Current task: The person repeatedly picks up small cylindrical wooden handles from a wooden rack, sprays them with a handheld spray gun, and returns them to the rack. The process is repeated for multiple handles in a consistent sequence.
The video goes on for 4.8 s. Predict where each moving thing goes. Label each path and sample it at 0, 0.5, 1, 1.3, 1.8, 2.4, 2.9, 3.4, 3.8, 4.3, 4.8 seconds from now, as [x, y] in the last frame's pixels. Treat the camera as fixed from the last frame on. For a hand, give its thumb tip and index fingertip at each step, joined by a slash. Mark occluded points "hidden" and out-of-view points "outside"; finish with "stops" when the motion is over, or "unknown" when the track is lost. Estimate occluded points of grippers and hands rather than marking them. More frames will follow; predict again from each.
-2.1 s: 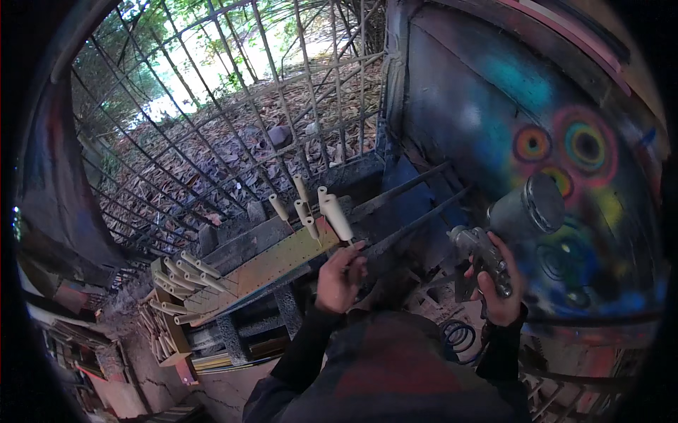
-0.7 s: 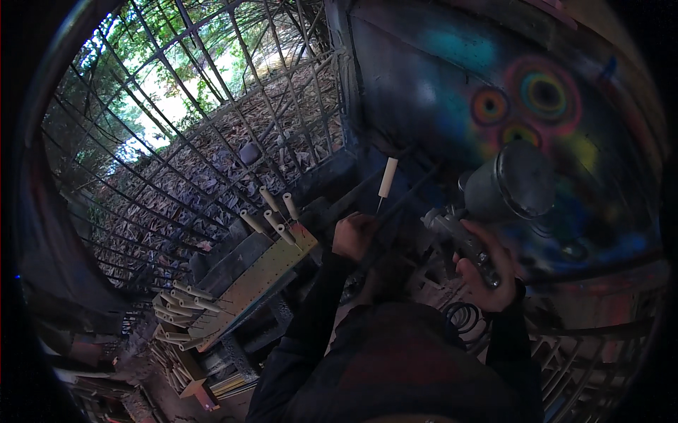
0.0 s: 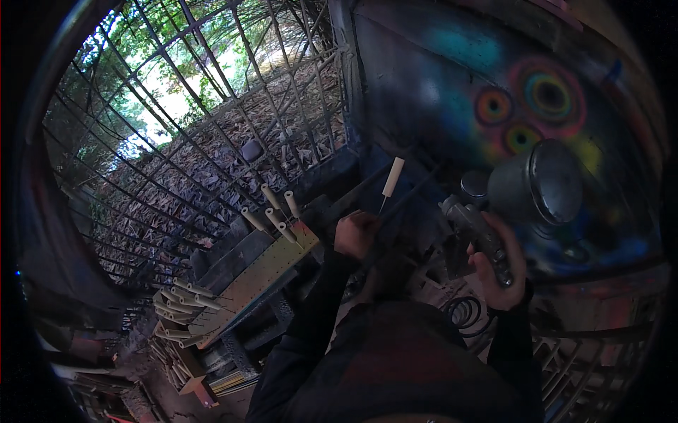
metal spray gun with paint cup: [489, 218] [490, 220] [495, 220] [478, 223] [467, 219] [464, 221] [461, 219] [458, 221] [455, 221] [449, 218] [447, 217]
cylindrical wooden handle on a pin: [393, 177] [394, 176] [389, 197] [279, 251] [259, 238] [266, 238] [265, 234] [261, 248] [265, 249] [275, 246] [273, 247]
left hand: [377, 225]/[375, 221] [378, 224]/[375, 222] [383, 240]/[381, 236] [319, 267]/[316, 266] [285, 247]/[283, 245] [286, 248]/[286, 245] [286, 246]/[286, 244] [291, 260]/[292, 257] [293, 261]/[292, 257] [297, 259]/[294, 259] [234, 305]/[232, 311]
right hand: [476, 256]/[483, 219] [479, 257]/[488, 219] [491, 254]/[497, 209] [482, 248]/[485, 209] [470, 248]/[470, 209] [467, 248]/[466, 211] [463, 247]/[464, 210] [461, 247]/[462, 210] [460, 247]/[459, 210] [453, 246]/[452, 207] [450, 242]/[447, 205]

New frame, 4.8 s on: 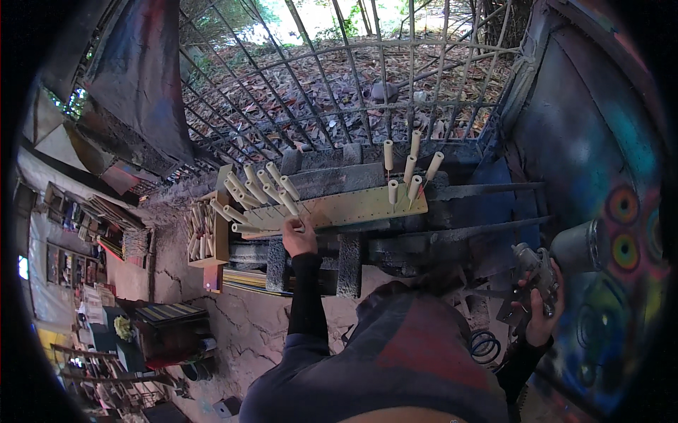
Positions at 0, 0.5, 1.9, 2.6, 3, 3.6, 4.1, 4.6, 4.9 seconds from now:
metal spray gun with paint cup: [548, 269] [548, 267] [572, 304] [566, 305] [563, 307] [566, 309] [566, 310] [540, 289] [538, 293]
cylindrical wooden handle on a pin: [288, 202] [288, 216] [532, 207] [533, 207] [531, 208] [528, 209] [518, 234] [345, 173] [357, 160]
left hand: [305, 217]/[300, 221] [308, 220]/[309, 215] [487, 233]/[489, 226] [488, 232]/[486, 224] [487, 232]/[485, 228] [484, 234]/[481, 227] [475, 259]/[475, 254] [369, 202]/[368, 201] [373, 183]/[372, 181]
right hand: [537, 290]/[552, 258] [533, 292]/[549, 260] [543, 323]/[568, 299] [535, 326]/[564, 300] [532, 330]/[560, 304] [537, 333]/[563, 307] [547, 336]/[569, 306] [538, 314]/[552, 289] [531, 319]/[547, 294]

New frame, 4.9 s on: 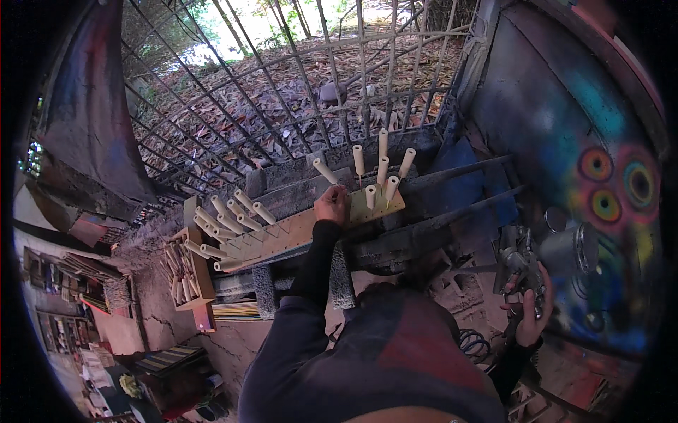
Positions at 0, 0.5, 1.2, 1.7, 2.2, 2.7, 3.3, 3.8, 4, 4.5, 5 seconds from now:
metal spray gun with paint cup: [532, 264] [531, 265] [526, 254] [521, 238] [548, 231] [557, 235] [553, 233] [556, 236] [545, 243] [544, 251] [527, 313]
cylindrical wooden handle on a pin: [325, 171] [341, 177] stops
cylindrical wooden handle on a pin: [265, 213] [265, 213] [265, 213] [261, 215] [440, 188] [488, 171] [487, 167] [488, 169] [490, 170] [491, 179] [490, 224]
left hand: [343, 190]/[341, 189] [348, 195]/[344, 194] [307, 235]/[301, 237] [284, 227]/[282, 228] [428, 236]/[433, 221] [451, 215]/[452, 211] [450, 212]/[450, 207] [451, 213]/[448, 206] [451, 212]/[449, 206] [450, 218]/[447, 213] [439, 248]/[436, 244]
right hand: [531, 290]/[541, 263] [526, 289]/[536, 264] [521, 274]/[528, 245] [517, 259]/[519, 231] [540, 253]/[547, 223] [544, 259]/[557, 230] [538, 261]/[550, 230] [540, 262]/[553, 232] [532, 272]/[543, 241] [533, 280]/[541, 250] [506, 339]/[525, 313]

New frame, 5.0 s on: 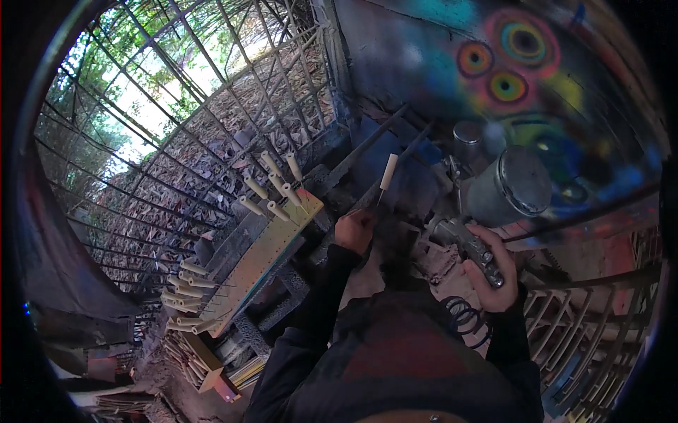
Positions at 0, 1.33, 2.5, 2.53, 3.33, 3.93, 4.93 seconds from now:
metal spray gun with paint cup: [475, 227] [452, 341] [457, 350] [457, 350] [433, 342] stops
cylindrical wooden handle on a pin: [389, 172] [241, 207] [273, 193] [273, 194] [278, 188] [241, 187] [229, 206]
left hand: [374, 221]/[370, 219] [270, 227]/[269, 225] [284, 215]/[284, 214] [284, 215]/[284, 214] [286, 215]/[286, 212] [279, 246]/[281, 242] [258, 224]/[258, 226]
right hand: [469, 263]/[472, 229] [439, 355]/[447, 336] [442, 365]/[451, 345] [442, 365]/[451, 345] [421, 360]/[429, 339] stops

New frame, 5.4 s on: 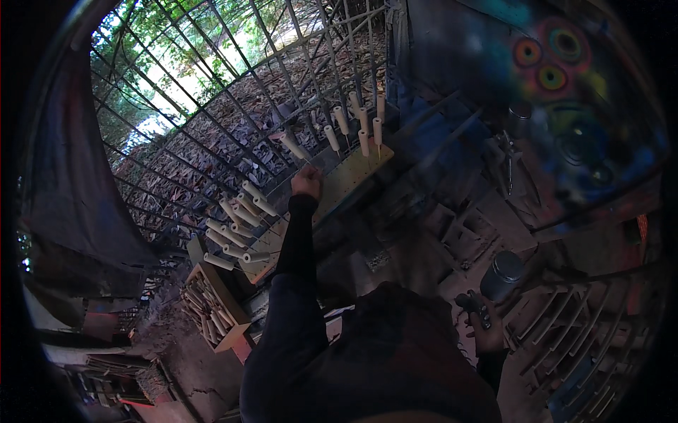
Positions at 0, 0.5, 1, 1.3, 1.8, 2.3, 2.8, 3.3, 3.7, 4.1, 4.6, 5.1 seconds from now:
metal spray gun with paint cup: [483, 299] [481, 300] [481, 298] [481, 299] [479, 300] [479, 300] [477, 300] [476, 300] [478, 300] [474, 295] [467, 287] [490, 300]
cylindrical wooden handle on a pin: [292, 146] [295, 143] [297, 144] [305, 136] [314, 141] [319, 137] [303, 144] [314, 142] [324, 145] stops
left hand: [319, 173]/[317, 172] [321, 171]/[317, 171] [321, 172]/[319, 171] [327, 168]/[324, 166] [329, 170]/[327, 169] [331, 170]/[327, 167] [328, 173]/[325, 170] [336, 176]/[333, 174] [337, 179]/[334, 176] [316, 220]/[310, 220] [289, 224]/[286, 222] [311, 218]/[311, 218]
right hand: [473, 315]/[479, 296] [471, 315]/[476, 297] [471, 314]/[475, 295] [472, 315]/[475, 297] [470, 315]/[475, 298] [470, 314]/[473, 298] [468, 317]/[472, 299] [467, 315]/[471, 298] [468, 314]/[472, 297] [465, 312]/[468, 292] [459, 311]/[463, 286] [476, 317]/[486, 297]

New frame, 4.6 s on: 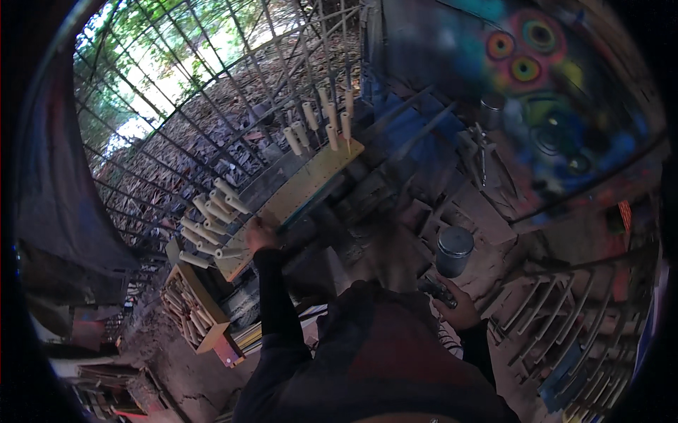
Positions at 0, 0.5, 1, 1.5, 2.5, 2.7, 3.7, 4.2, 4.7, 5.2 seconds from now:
metal spray gun with paint cup: [443, 279] [466, 291] [506, 290] [494, 304] [501, 302] [488, 308] [509, 308] [492, 305] [481, 299] [481, 295]
cylindrical wooden handle on a pin: [237, 204] [240, 202] [440, 224] [447, 231] [446, 238] [444, 237] [446, 239] [365, 191] [290, 153] [257, 153]
left hand: [263, 222]/[260, 220] [283, 214]/[283, 214] [408, 262]/[405, 260] [410, 266]/[408, 263] [407, 271]/[404, 266] [406, 271]/[403, 266] [405, 270]/[400, 265] [366, 230]/[361, 228] [313, 179]/[310, 178] [284, 176]/[283, 176]
right hand: [435, 303]/[438, 278] [454, 308]/[463, 288] [487, 306]/[501, 287] [476, 322]/[492, 302] [481, 322]/[501, 301] [470, 330]/[488, 307] [490, 330]/[510, 308] [483, 324]/[499, 300] [474, 319]/[488, 293] [475, 317]/[489, 291]

